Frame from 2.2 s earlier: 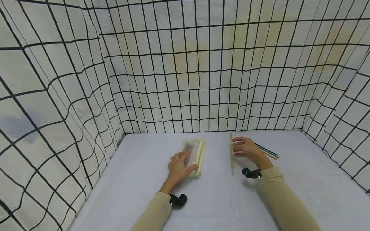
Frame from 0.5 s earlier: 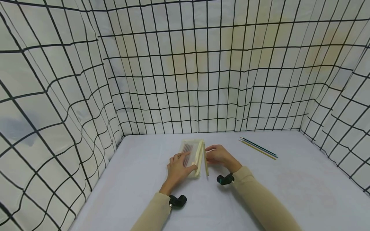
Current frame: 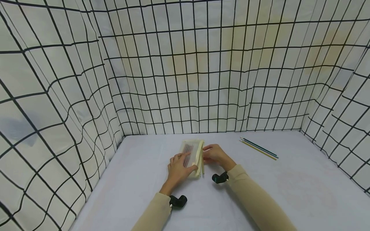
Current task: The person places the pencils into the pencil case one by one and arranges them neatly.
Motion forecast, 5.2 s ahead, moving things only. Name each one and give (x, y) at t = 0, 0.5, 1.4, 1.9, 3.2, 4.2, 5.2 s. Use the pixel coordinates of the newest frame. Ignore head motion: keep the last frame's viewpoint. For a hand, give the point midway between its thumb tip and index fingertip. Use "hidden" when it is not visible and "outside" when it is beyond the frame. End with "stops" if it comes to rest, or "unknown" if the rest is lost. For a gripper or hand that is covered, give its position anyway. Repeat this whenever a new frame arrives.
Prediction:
right hand: (195, 152) (194, 151) (219, 145) (236, 143) (248, 149) (249, 151) (243, 149)

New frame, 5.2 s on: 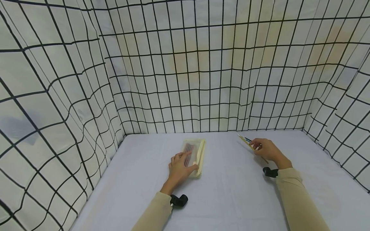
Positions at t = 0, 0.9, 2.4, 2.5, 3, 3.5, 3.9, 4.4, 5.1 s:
yellow pencil: (254, 148) (243, 149) (221, 159) (220, 159) (210, 163) (204, 161) (201, 160) hidden hidden
right hand: (244, 148) (234, 145) (212, 154) (211, 154) (202, 158) (196, 154) (194, 153) (192, 156) (210, 153)

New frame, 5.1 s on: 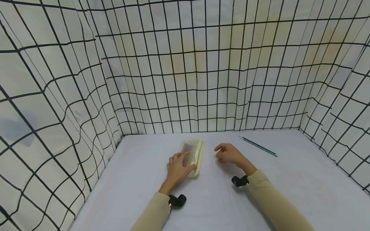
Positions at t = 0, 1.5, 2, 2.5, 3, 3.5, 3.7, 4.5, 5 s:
teal pencil: (258, 147) (258, 147) (258, 147) (258, 147) (257, 147) (256, 148) (255, 147) (249, 146) (238, 147)
right hand: (208, 153) (247, 146) (248, 145) (248, 146) (247, 147) (246, 146) (245, 144) (240, 140) (231, 139)

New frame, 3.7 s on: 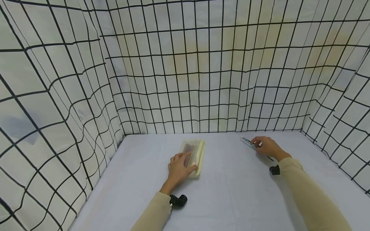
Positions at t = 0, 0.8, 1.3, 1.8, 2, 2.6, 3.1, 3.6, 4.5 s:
teal pencil: (257, 148) (250, 147) (240, 148) (230, 150) (225, 152) (213, 158) (210, 160) (205, 160) (200, 160)
right hand: (246, 146) (241, 141) (233, 140) (223, 143) (218, 146) (206, 152) (202, 154) (198, 155) (193, 152)

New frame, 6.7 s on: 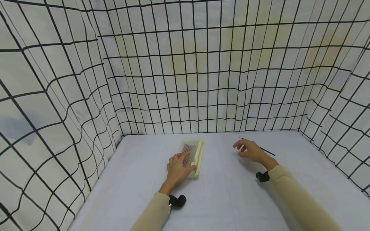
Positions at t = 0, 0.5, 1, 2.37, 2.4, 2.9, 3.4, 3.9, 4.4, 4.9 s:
dark navy pencil: (260, 147) (260, 147) (260, 147) (257, 146) (257, 146) (255, 145) (249, 146) (237, 147) (226, 148) (218, 150)
right hand: (229, 150) (242, 145) (248, 145) (250, 146) (250, 146) (247, 144) (240, 144) (229, 143) (219, 144) (211, 146)

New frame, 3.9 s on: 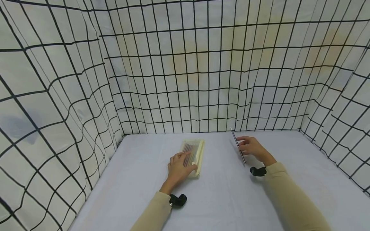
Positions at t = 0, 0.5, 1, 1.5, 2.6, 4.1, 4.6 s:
dark navy pencil: (238, 147) (227, 148) (218, 150) (215, 153) (205, 160) hidden hidden
right hand: (230, 143) (220, 144) (212, 146) (208, 148) (198, 156) (194, 153) (198, 150)

